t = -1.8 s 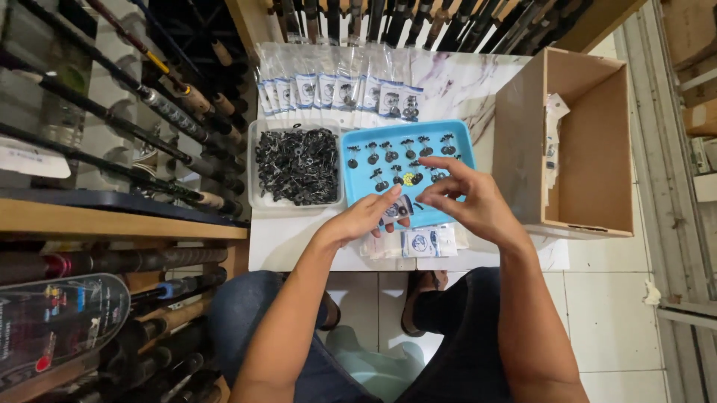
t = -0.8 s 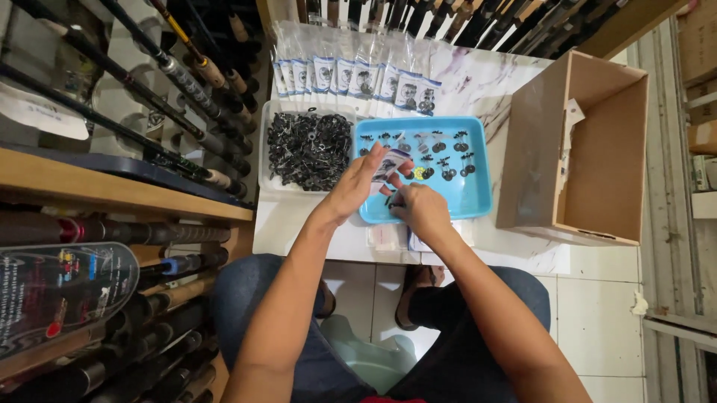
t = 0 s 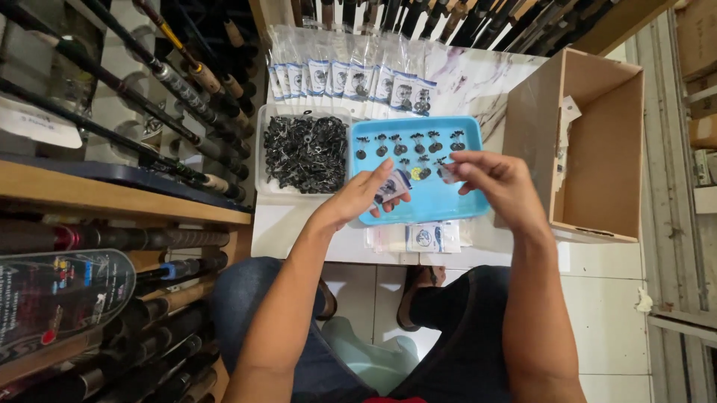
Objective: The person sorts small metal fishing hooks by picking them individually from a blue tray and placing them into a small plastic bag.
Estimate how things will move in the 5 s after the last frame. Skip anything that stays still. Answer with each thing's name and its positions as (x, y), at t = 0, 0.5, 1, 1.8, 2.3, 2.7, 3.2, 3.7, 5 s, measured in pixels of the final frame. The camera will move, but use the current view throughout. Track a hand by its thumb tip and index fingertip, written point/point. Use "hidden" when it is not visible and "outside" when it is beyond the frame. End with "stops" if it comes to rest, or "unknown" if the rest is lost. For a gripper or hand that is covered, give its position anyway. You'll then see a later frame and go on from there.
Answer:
small plastic bag with blue-white label: (392, 187) (399, 201) (396, 198) (387, 181) (374, 171) (374, 170) (398, 194) (398, 201) (387, 192)
small black ring washer: (445, 171) (426, 198) (399, 200) hidden hidden hidden hidden hidden hidden
small black ring washer: (390, 207) (390, 207) (390, 207) (390, 207) hidden hidden hidden (418, 193) hidden
left hand: (389, 160)/(405, 199) (406, 174)/(410, 215) (405, 172)/(409, 212) (386, 156)/(399, 191) (375, 144)/(393, 178) (372, 142)/(393, 175) (401, 171)/(403, 207) (409, 176)/(406, 215) (395, 162)/(403, 199)
right hand: (460, 169)/(453, 155) (438, 184)/(443, 164) (424, 188)/(421, 156) (445, 191)/(432, 136) (385, 202)/(385, 193) (396, 192)/(393, 180) (450, 177)/(452, 163) (435, 195)/(433, 183) (437, 200)/(412, 149)

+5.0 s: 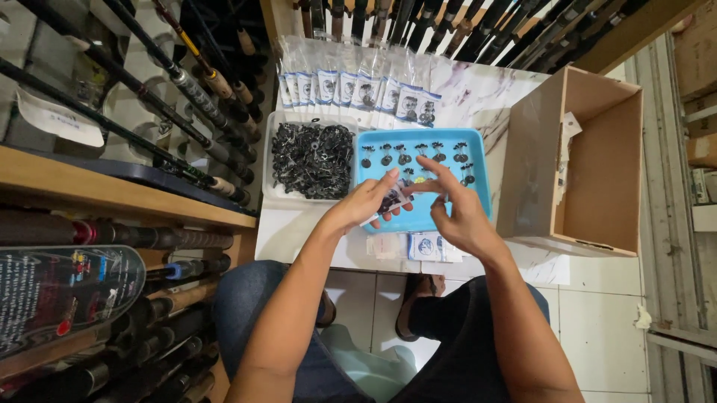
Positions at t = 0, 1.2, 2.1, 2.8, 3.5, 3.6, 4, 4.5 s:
small plastic bag with blue-white label: (393, 198) (407, 168) (365, 92) stops
small plastic bag with blue-white label: hidden hidden (426, 249) (432, 245) (407, 195) (405, 195) (432, 210) (425, 217)
left hand: (400, 170)/(407, 207) (379, 151)/(390, 142) (295, 127)/(302, 115) (340, 143)/(349, 133) (412, 182)/(419, 202) (408, 180)/(421, 174) (414, 193)/(429, 207) (411, 218)/(409, 213)
right hand: (441, 208)/(419, 159) (421, 164)/(425, 164) (395, 100)/(395, 93) (428, 264)/(425, 258) (390, 198)/(403, 192) (401, 193)/(415, 182) (443, 181)/(443, 174) (443, 190)/(439, 180)

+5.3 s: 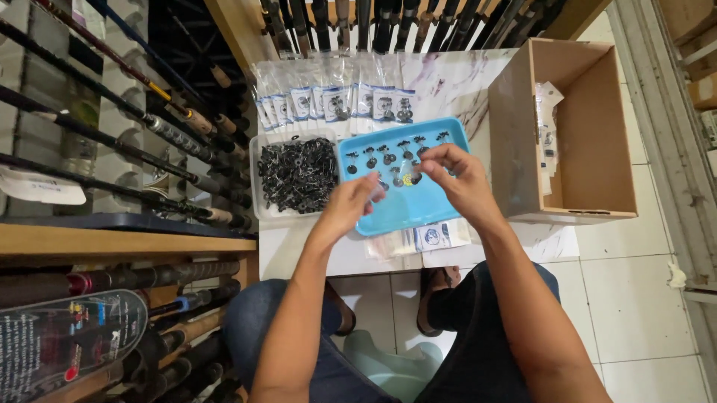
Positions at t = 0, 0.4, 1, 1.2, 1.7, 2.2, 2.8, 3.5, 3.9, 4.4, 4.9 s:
small plastic bag with blue-white label: (373, 190) (345, 178) (344, 179) (345, 179) (353, 189) (373, 193) (376, 200) (376, 200) (378, 209) (387, 218) (374, 203)
small black metal hooks: (376, 182) (376, 182) (376, 182) (380, 194) (379, 189) (387, 181) (395, 196) (416, 183) (429, 175) (403, 210) hidden
left hand: (376, 174)/(382, 198) (340, 156)/(364, 178) (341, 156)/(367, 180) (344, 157)/(367, 180) (352, 159)/(381, 186) (375, 167)/(393, 194) (386, 177)/(397, 202) (379, 171)/(398, 205) (382, 177)/(401, 214) (399, 190)/(407, 222) (382, 173)/(401, 207)
right hand: (422, 164)/(419, 159) (387, 193)/(378, 191) (395, 207)/(394, 189) (402, 207)/(394, 189) (401, 195)/(396, 162) (390, 185)/(395, 185) (405, 209)/(403, 194) (409, 205)/(405, 190) (442, 181)/(441, 161) (419, 212)/(406, 176) (435, 159)/(408, 152)

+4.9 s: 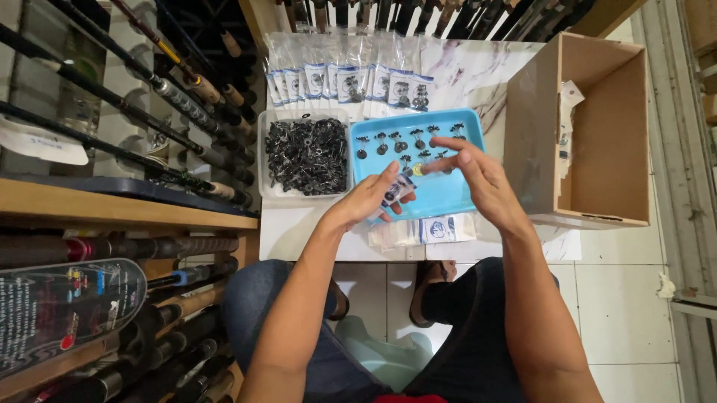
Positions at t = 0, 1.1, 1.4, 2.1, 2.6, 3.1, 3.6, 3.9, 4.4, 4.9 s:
small plastic bag with blue-white label: (397, 189) (388, 188) (396, 199) (397, 198) (394, 194) (391, 190) (391, 191) (389, 186) (368, 173) (372, 173)
small black metal hook: hidden (434, 167) (434, 184) (422, 184) (413, 187) hidden hidden hidden hidden hidden
left hand: (398, 159)/(412, 196) (388, 156)/(404, 193) (405, 169)/(410, 206) (406, 170)/(410, 206) (406, 170)/(405, 205) (396, 159)/(407, 199) (397, 159)/(408, 196) (389, 158)/(404, 194) (359, 140)/(389, 172) (363, 140)/(391, 173)
right hand: (458, 149)/(428, 139) (438, 169)/(433, 163) (448, 176)/(434, 171) (428, 187)/(423, 165) (425, 189)/(421, 148) (442, 160)/(418, 139) (426, 173)/(408, 145) (437, 159)/(415, 141) (395, 189)/(396, 179) (403, 173)/(399, 163)

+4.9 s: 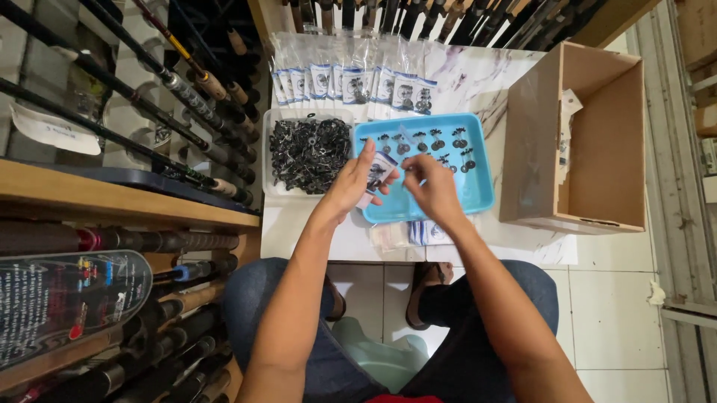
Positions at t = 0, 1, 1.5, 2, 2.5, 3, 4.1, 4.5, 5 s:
small plastic bag with blue-white label: (378, 174) (399, 200) (398, 200) (395, 194) (394, 195) (395, 186) (360, 86) (355, 89) (355, 89)
left hand: (371, 140)/(396, 174) (410, 168)/(414, 210) (409, 165)/(412, 206) (402, 159)/(410, 198) (407, 159)/(412, 199) (413, 177)/(414, 176) (316, 126)/(323, 115) (322, 129)/(329, 118) (336, 136)/(344, 126)
right hand: (406, 175)/(403, 165) (430, 182)/(429, 163) (421, 190)/(423, 151) (440, 199)/(409, 150) (416, 200)/(409, 154) (421, 179)/(432, 140) (369, 89)/(368, 72) (415, 165)/(412, 161) (435, 250)/(434, 241)

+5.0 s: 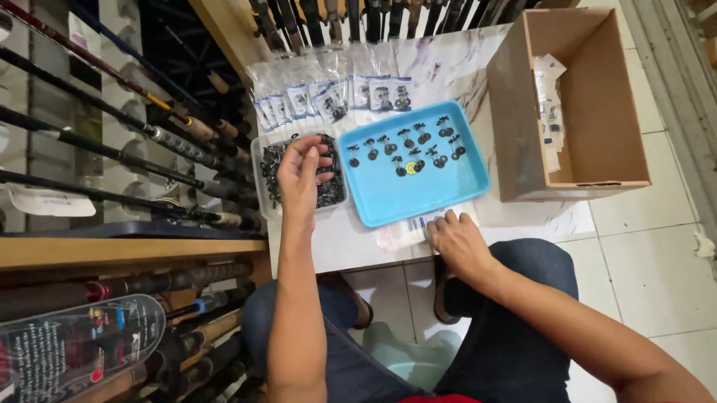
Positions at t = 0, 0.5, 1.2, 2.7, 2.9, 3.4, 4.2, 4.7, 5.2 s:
small plastic bag with blue-white label: (431, 223) (429, 225) (377, 184) (393, 189) (382, 191) (354, 170) (370, 179) (380, 184) (376, 181)
left hand: (312, 150)/(318, 140) (322, 151)/(328, 141) (387, 172)/(400, 162) (390, 173)/(409, 199) (382, 168)/(398, 189) (340, 150)/(371, 165) (362, 156)/(391, 174) (377, 158)/(400, 180) (367, 156)/(396, 176)
right hand: (439, 241)/(436, 232) (440, 233)/(443, 234) (389, 177)/(392, 158) (416, 166)/(413, 167) (425, 148)/(422, 147) (398, 182)/(406, 171) (404, 168)/(400, 153) (400, 174)/(398, 173) (403, 170)/(400, 162)

